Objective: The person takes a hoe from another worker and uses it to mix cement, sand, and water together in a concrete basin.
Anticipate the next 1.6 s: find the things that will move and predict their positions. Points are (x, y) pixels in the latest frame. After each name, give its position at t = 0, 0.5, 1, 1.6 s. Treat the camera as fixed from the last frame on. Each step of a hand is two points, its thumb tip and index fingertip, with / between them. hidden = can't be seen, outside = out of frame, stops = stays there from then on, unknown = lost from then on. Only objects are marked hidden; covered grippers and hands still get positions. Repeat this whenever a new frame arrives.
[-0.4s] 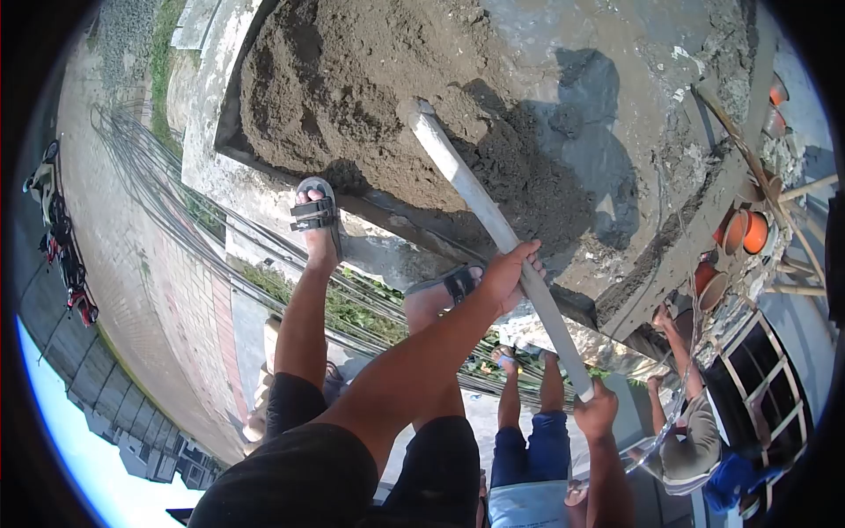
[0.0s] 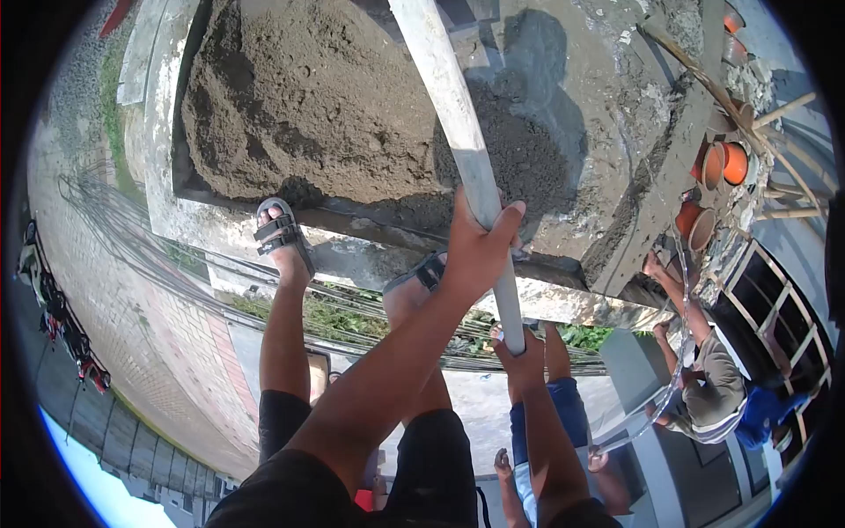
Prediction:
hoe with long pale wooden handle: (465, 143) (477, 224) (459, 204) (588, 166)
left hand: (523, 204)/(501, 199) (496, 281)/(490, 289) (476, 358)/(466, 346) (455, 296)/(450, 280)
right hand: (494, 340)/(505, 332) (470, 336)/(478, 336) (442, 218)/(451, 218) (544, 170)/(548, 178)

